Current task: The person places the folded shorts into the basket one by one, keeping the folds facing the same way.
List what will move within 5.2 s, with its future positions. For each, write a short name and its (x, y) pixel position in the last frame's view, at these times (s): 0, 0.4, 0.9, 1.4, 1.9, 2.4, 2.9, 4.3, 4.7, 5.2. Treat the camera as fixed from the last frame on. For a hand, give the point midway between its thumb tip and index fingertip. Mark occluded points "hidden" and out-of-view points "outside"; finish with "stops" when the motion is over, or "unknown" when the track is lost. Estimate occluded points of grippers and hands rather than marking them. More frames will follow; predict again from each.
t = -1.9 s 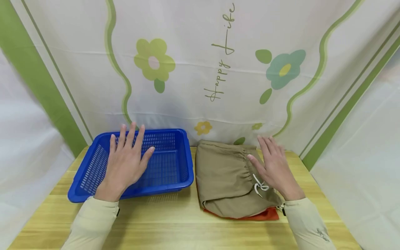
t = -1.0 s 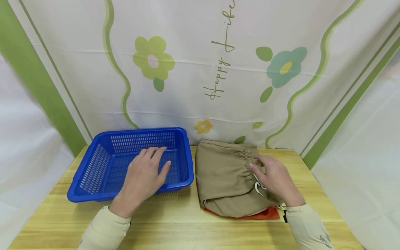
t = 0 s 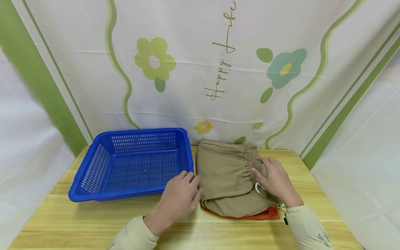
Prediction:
left hand: (200, 186) (207, 192) (213, 194) (212, 189) (207, 181) (203, 178) (204, 178) (216, 186) (214, 184) (218, 183)
right hand: (255, 165) (255, 165) (254, 166) (254, 169) (255, 170) (255, 172) (260, 172) (257, 175) (257, 176) (256, 173)

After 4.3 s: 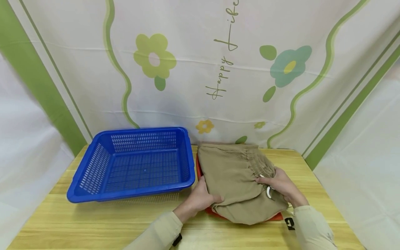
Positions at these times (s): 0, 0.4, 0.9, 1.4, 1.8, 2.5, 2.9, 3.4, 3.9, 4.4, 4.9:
khaki drawstring shorts: (239, 182) (239, 182) (240, 183) (243, 178) (242, 171) (239, 183) (239, 184) (238, 185) (238, 181) (237, 174) (236, 178)
left hand: (217, 187) (215, 184) (220, 184) (223, 174) (218, 165) (215, 173) (215, 174) (215, 179) (212, 170) (209, 159) (208, 165)
right hand: (259, 175) (259, 177) (258, 173) (265, 162) (262, 156) (255, 178) (255, 179) (255, 177) (256, 165) (258, 158) (259, 158)

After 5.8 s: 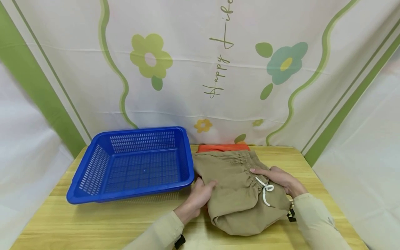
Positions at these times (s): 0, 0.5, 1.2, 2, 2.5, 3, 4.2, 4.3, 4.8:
khaki drawstring shorts: (239, 190) (239, 191) (238, 192) (237, 193) (236, 194) (236, 193) (223, 172) (217, 170) (195, 165)
left hand: (214, 181) (212, 182) (211, 182) (210, 183) (210, 181) (209, 181) (188, 155) (182, 155) (161, 151)
right hand: (255, 177) (257, 178) (254, 177) (249, 172) (247, 176) (251, 170) (251, 155) (245, 155) (225, 152)

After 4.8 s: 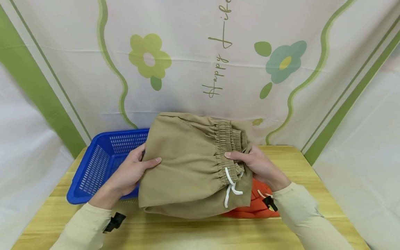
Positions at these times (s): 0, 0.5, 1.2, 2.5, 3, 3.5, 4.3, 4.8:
khaki drawstring shorts: (195, 165) (176, 159) (149, 156) (137, 164) (136, 163) (136, 165) (138, 168) (138, 168)
left hand: (160, 150) (141, 145) (114, 143) (107, 154) (102, 159) unknown
right hand: (225, 151) (207, 142) (175, 139) (164, 148) (166, 152) (166, 151) (155, 172) (158, 172)

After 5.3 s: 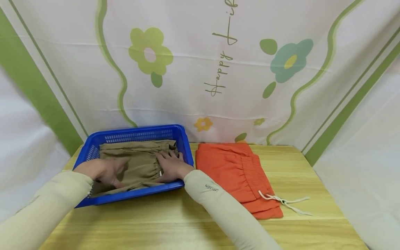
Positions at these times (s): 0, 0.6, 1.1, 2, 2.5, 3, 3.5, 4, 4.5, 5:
right hand: (152, 168) (156, 161) (180, 159) (212, 162) (227, 164) (238, 164) (252, 163) (258, 170) (258, 170) (255, 172)

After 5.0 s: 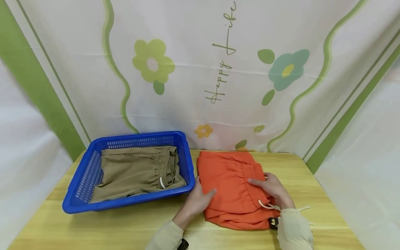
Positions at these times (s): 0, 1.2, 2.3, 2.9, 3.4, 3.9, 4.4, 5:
orange drawstring shorts: (235, 190) (233, 194) (228, 170) (219, 166) (215, 163) (188, 157) (157, 153) (135, 156)
left hand: (206, 182) (211, 185) (204, 163) (188, 154) (177, 146) (150, 139) (121, 134) (101, 137)
right hand: (255, 178) (249, 183) (247, 169) (240, 165) (232, 157) (209, 145) (180, 138) (157, 138)

